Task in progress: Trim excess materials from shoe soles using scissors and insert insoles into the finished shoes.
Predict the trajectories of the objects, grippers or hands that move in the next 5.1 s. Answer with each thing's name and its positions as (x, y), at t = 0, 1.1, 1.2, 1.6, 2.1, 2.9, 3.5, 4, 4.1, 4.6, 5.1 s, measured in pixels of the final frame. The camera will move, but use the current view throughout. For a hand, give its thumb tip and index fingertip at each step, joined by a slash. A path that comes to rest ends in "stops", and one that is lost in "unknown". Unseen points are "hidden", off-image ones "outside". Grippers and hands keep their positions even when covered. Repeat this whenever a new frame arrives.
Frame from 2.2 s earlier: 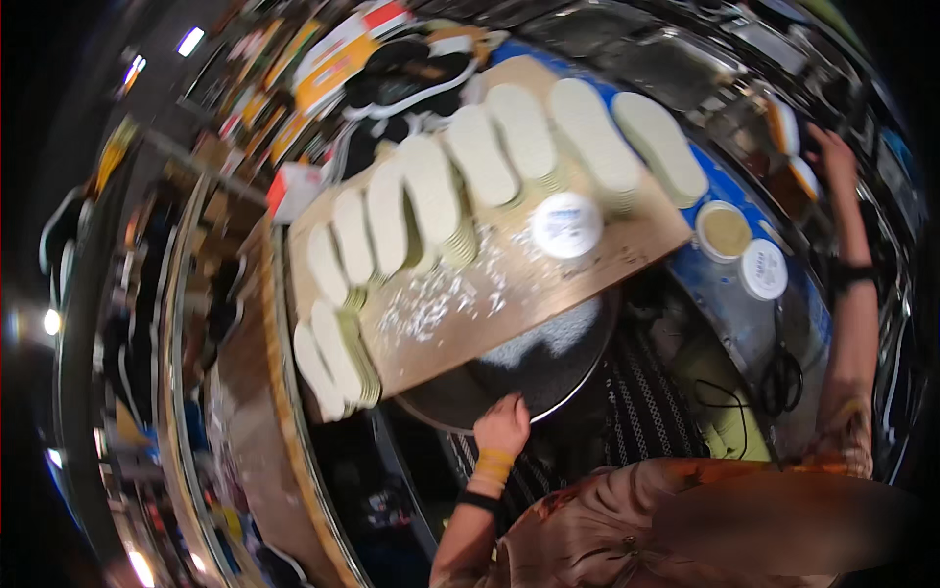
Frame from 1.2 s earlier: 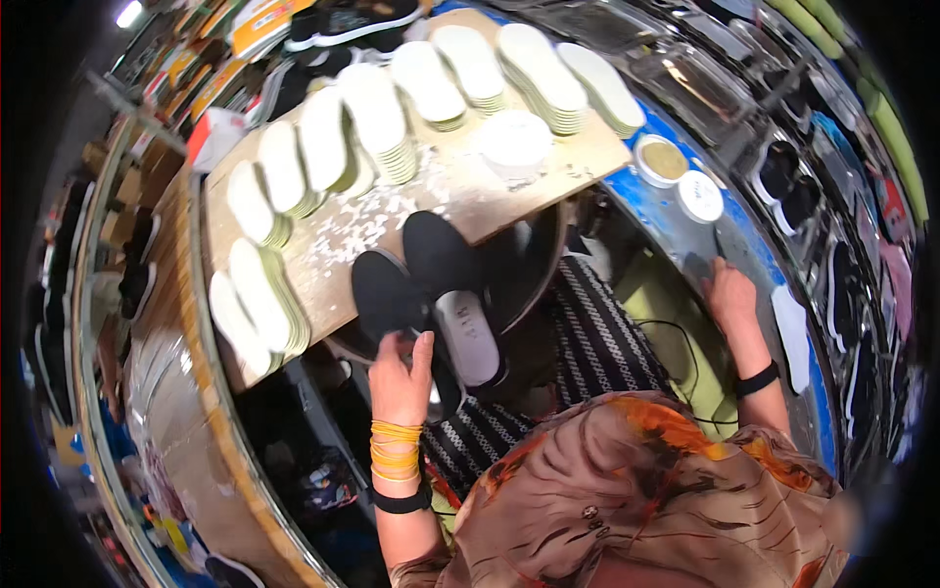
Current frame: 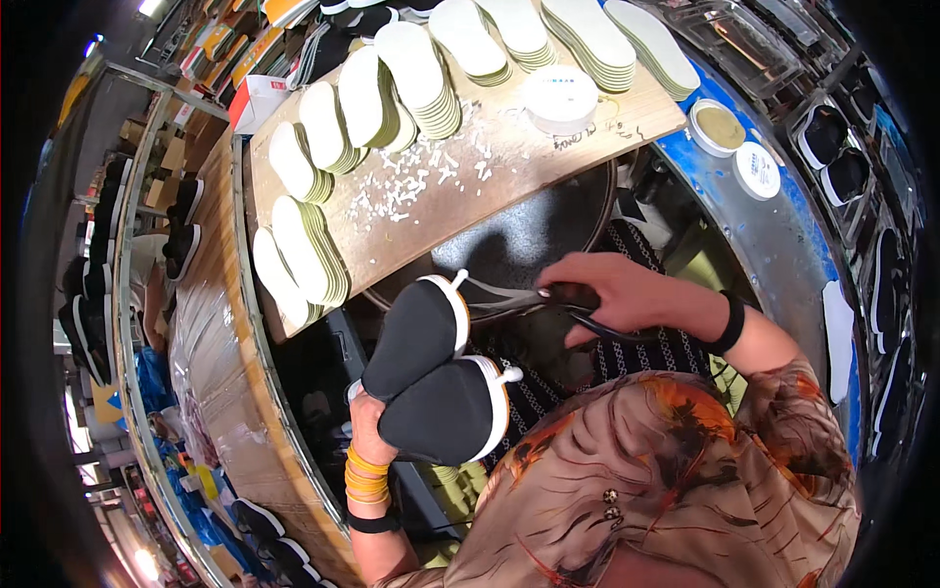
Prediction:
pair of black shoes with orange soles: (433, 379) (386, 338) (385, 336) (392, 339) (389, 365) hidden hidden hidden hidden hidden hidden
black slip-on shoe with black sole: (822, 135) (822, 135) (822, 135) (822, 135) (822, 135) (822, 135) (822, 135) (822, 135) (812, 8) hidden (415, 270)
black slip-on shoe with black sole: (844, 176) (844, 176) (844, 176) (844, 176) (844, 176) (844, 176) (844, 176) (844, 176) (835, 53) (836, 77) (471, 241)
black scissors: (551, 300) (546, 330) (526, 329) (527, 336) (519, 372) (461, 394) (654, 194) hidden hidden hidden (414, 414)
left hand: (414, 408)/(413, 382) (373, 366)/(399, 333) (375, 367)/(407, 329) (381, 376)/(418, 331) (393, 370)/(390, 348) outside (456, 338)/(454, 327) (505, 279)/(497, 278) (508, 280)/(503, 275) (527, 269)/(522, 264) (430, 309)/(425, 295)
right hand: (574, 342)/(550, 285) (572, 362)/(555, 315) (556, 363)/(539, 314) (550, 365)/(539, 326) (542, 367)/(514, 337) (485, 375)/(478, 363) (656, 242)/(643, 193) (759, 82)/(756, 51) (757, 87)/(761, 52) unknown

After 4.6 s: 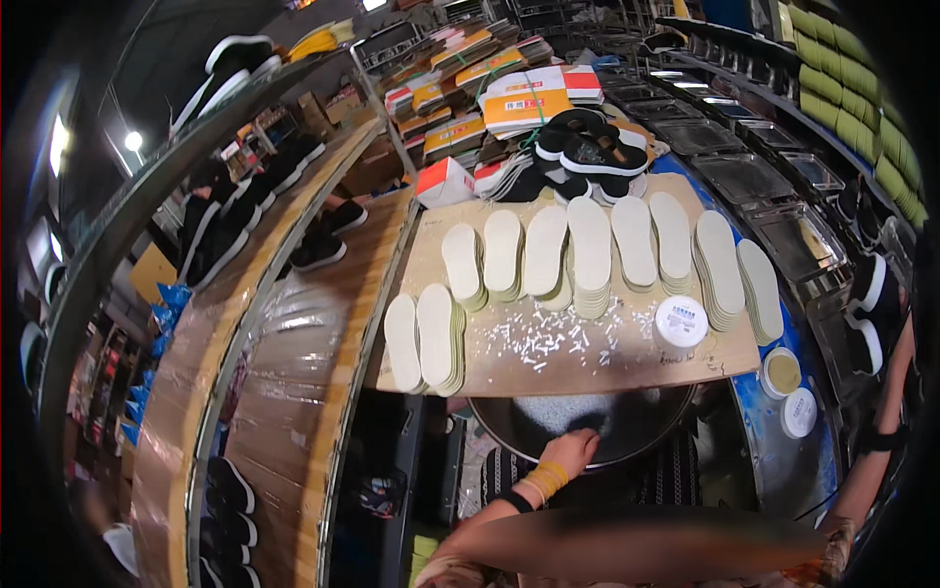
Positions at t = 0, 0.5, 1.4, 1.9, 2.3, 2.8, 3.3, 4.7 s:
black slip-on shoe with black sole: (872, 287) (521, 408) (460, 465) (485, 486) (514, 473) (477, 442) (553, 394) (555, 392)
black slip-on shoe with black sole: (869, 341) (573, 409) (513, 432) (537, 458) (539, 475) (544, 436) (606, 413) (612, 405)
black scissors: hidden (502, 495) (623, 447) (588, 436) (593, 437) (797, 486) (789, 500) (789, 500)
left hand: (597, 440)/(595, 435) (518, 436)/(516, 424) (473, 478)/(489, 457) (474, 495)/(494, 479) (494, 488)/(513, 473) (500, 458)/(514, 443) (573, 435)/(565, 420) (497, 248)/(494, 243)
right hand: (908, 296)/(920, 278) (541, 493)/(507, 471) (611, 475)/(617, 442) (574, 463)/(587, 434) (583, 456)/(598, 426) (791, 495)/(807, 486) (644, 452)/(649, 420) (602, 245)/(595, 235)

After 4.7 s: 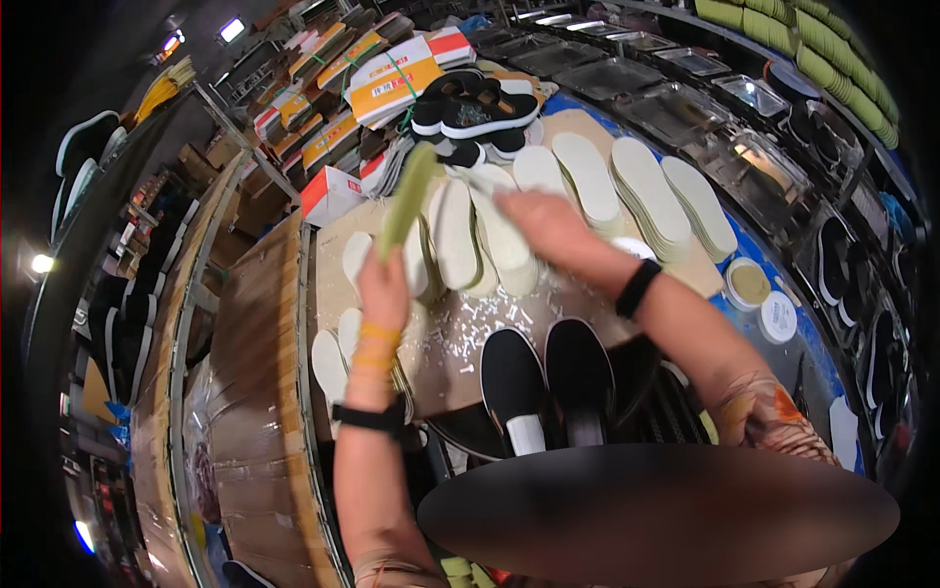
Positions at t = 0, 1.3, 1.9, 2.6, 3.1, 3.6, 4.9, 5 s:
black slip-on shoe with black sole: (514, 390) (509, 388) (492, 425) (500, 425) (498, 424) (481, 415) (490, 433) (490, 433)
black slip-on shoe with black sole: (582, 382) (582, 388) (586, 402) (638, 385) (614, 384) (544, 402) (569, 383) (572, 386)
white and green insole: (407, 200) (512, 417) hidden hidden hidden hidden hidden hidden
white and green insole: (482, 184) (569, 415) (588, 438) hidden hidden hidden hidden hidden
round yellow sponge: (749, 282) (749, 282) (749, 282) (749, 282) (749, 282) (749, 282) (571, 410) (572, 411)
left hand: (395, 255)/(392, 249) (527, 455)/(523, 420) (466, 428)/(482, 417) (485, 425)/(496, 414) (486, 440)/(490, 438) (547, 460)/(512, 448) (587, 452)/(550, 433) (590, 451)/(554, 431)
right hand: (513, 212)/(503, 203) (572, 474)/(575, 472) (624, 444)/(615, 434) (633, 364)/(627, 344) (612, 371)/(605, 351) (573, 421)/(562, 395) (573, 448)/(565, 441) (582, 444)/(575, 438)

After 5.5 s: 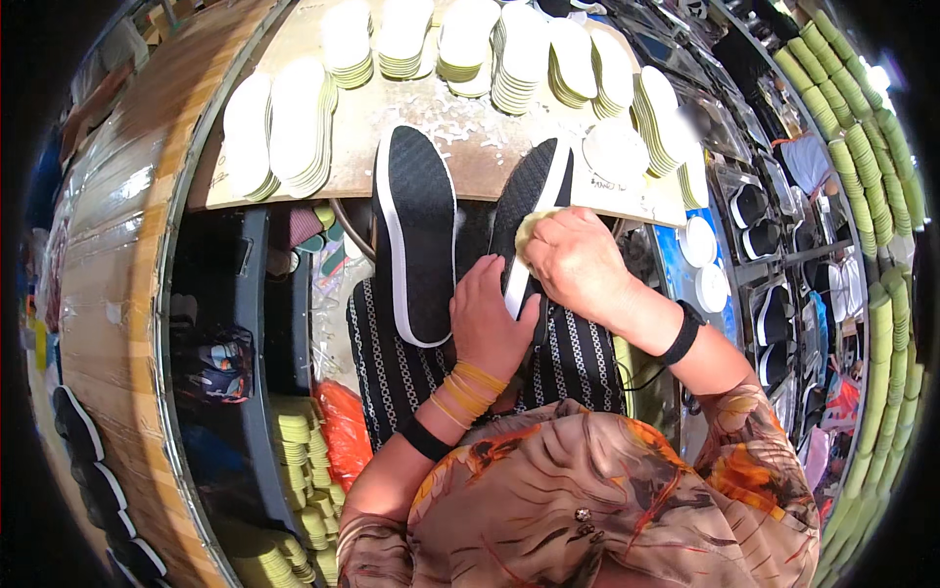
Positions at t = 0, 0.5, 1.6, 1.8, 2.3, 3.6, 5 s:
black slip-on shoe with black sole: (416, 235) (416, 235) (416, 235) (416, 235) (416, 235) (366, 251) (394, 228)
black slip-on shoe with black sole: (530, 218) (534, 215) (533, 214) (533, 214) (527, 215) (439, 240) (466, 244)
white and green insole: hidden hidden hidden hidden hidden (432, 278) (455, 281)
round yellow sponge: (535, 232) (524, 243) (522, 238) (524, 240) (519, 256) (700, 242) hidden
round white tub lid: (711, 288) (711, 288) (711, 288) (711, 288) (711, 288) (726, 267) (708, 240)
left hand: (529, 300)/(498, 261) (531, 297)/(503, 259) (529, 295)/(500, 258) (527, 295)/(499, 258) (523, 292)/(495, 258) (356, 258)/(348, 261) (421, 258)/(415, 246)
right hand: (536, 280)/(534, 273) (536, 265)/(540, 264) (529, 260)/(535, 262) (525, 269)/(532, 270) (524, 281)/(528, 276) (707, 282)/(732, 256) (605, 273)/(594, 243)

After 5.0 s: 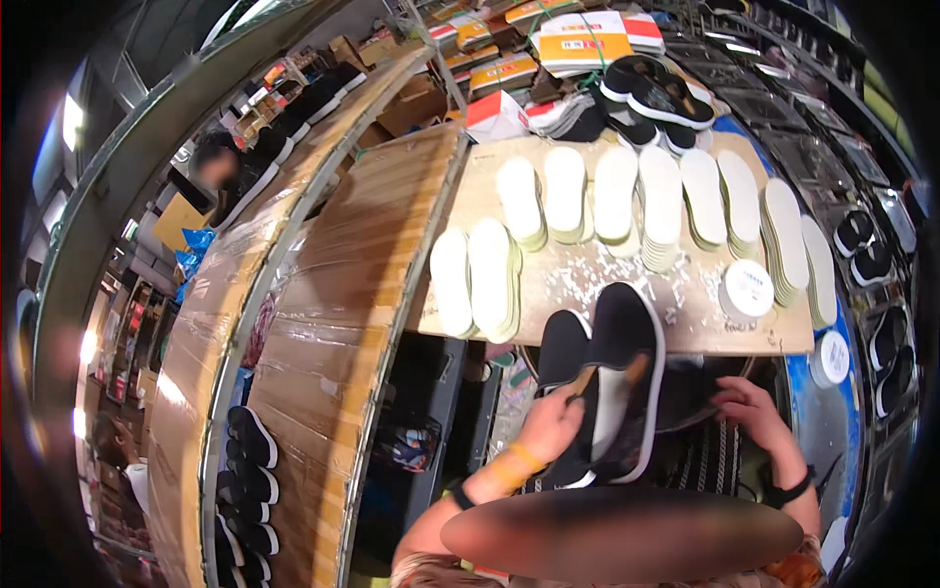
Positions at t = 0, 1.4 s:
pair of black shoes with white trim: (862, 247) (861, 228)
left hand: (578, 399)/(577, 388) (586, 433)/(588, 422)
right hand: (723, 411)/(719, 383) (864, 227)/(866, 233)

